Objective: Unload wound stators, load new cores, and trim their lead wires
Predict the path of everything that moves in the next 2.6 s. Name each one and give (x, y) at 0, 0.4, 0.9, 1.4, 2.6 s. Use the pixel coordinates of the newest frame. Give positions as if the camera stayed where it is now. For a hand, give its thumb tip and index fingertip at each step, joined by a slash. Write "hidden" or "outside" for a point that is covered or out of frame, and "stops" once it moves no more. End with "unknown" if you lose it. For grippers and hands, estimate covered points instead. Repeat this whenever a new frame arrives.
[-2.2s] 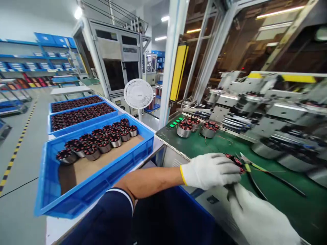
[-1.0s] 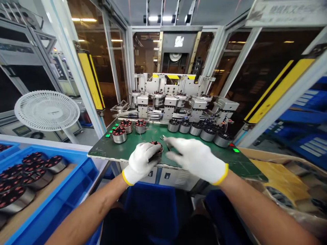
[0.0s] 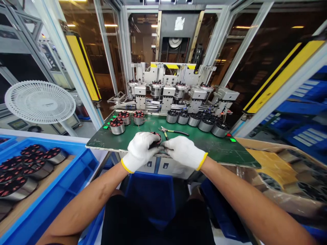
left hand: (162, 149)/(159, 140) (156, 150)/(160, 131) (158, 149)/(157, 131) (157, 150)/(159, 132) (151, 150)/(160, 135)
right hand: (166, 147)/(166, 149) (153, 182)/(145, 165) (162, 144)/(163, 149) (163, 144)/(165, 144) (154, 155)/(152, 162)

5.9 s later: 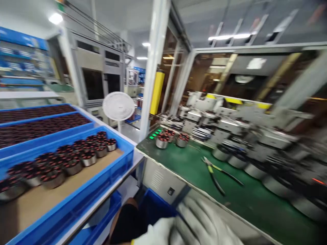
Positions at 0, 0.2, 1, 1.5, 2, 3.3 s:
copper-wound stator: hidden (171, 224) (172, 225) (173, 235) (169, 237) outside
cutting pliers with black and green handles: (211, 167) (211, 167) (211, 203) outside outside outside
left hand: (169, 241)/(170, 217) outside/(179, 225) outside/(178, 224) outside/(176, 231) outside/(166, 222) outside/(163, 215)
right hand: (191, 228)/(177, 217) (213, 196)/(219, 173) (234, 225)/(219, 197) outside/(213, 231) outside/(202, 243) outside/(206, 233)

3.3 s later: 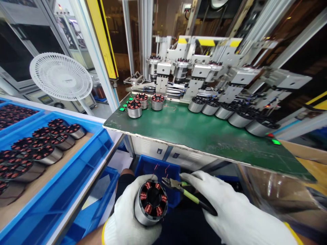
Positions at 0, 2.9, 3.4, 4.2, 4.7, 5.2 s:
copper-wound stator: (151, 202) outside hidden hidden hidden hidden
copper-wound stator: (134, 109) (134, 109) (134, 109) (135, 110) (139, 113) (175, 124)
cutting pliers with black and green handles: (181, 188) hidden hidden (187, 125) (199, 128) (198, 127)
left hand: (149, 219)/(148, 177) outside (30, 174)/(9, 156) (139, 107)/(134, 98) (150, 115)/(142, 117) (185, 132)/(182, 128)

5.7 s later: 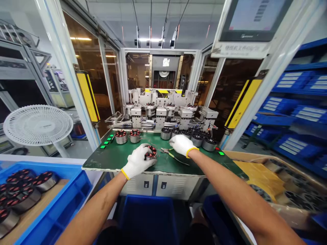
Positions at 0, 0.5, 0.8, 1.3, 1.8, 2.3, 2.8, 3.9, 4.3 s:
left hand: (154, 161)/(151, 157) (153, 158)/(149, 156) (156, 151)/(153, 145) (154, 151)/(155, 152) (156, 152)/(159, 152) (159, 152)/(160, 152) (138, 159)/(148, 152) (145, 151)/(142, 149) (145, 151)/(141, 150)
right hand: (171, 144)/(170, 146) (165, 155)/(165, 157) (167, 147)/(167, 148) (161, 150)/(160, 150) (157, 157)/(158, 161) (174, 142)/(173, 147) (178, 146)/(170, 156) (173, 139)/(174, 134) (166, 154)/(162, 151)

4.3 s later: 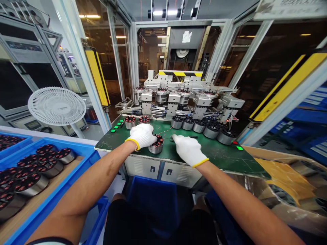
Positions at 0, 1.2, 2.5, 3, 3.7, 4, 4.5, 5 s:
left hand: (155, 138)/(150, 136) (139, 129)/(142, 117) (166, 148)/(166, 142) (166, 147)/(165, 142) (154, 163)/(164, 159) (154, 151)/(163, 148) (174, 129)/(175, 123) (163, 153)/(167, 147)
right hand: (177, 143)/(172, 140) (157, 155)/(150, 144) (149, 170)/(146, 176) (179, 151)/(174, 146) (177, 142)/(175, 143) (174, 148)/(172, 149) (170, 158)/(168, 157) (167, 166)/(167, 164)

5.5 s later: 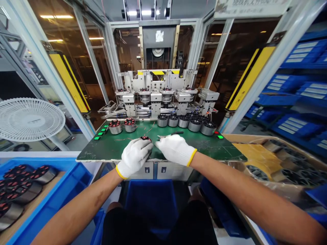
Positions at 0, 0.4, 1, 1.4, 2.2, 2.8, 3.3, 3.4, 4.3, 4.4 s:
left hand: (149, 151)/(153, 146) (149, 146)/(153, 145) (152, 148)/(152, 144) (150, 153)/(149, 133) (149, 150)/(148, 133) stops
right hand: (163, 146)/(162, 147) (160, 156)/(153, 157) (159, 156)/(162, 158) (159, 182)/(150, 165) (151, 147)/(154, 138) (158, 144)/(157, 147) unknown

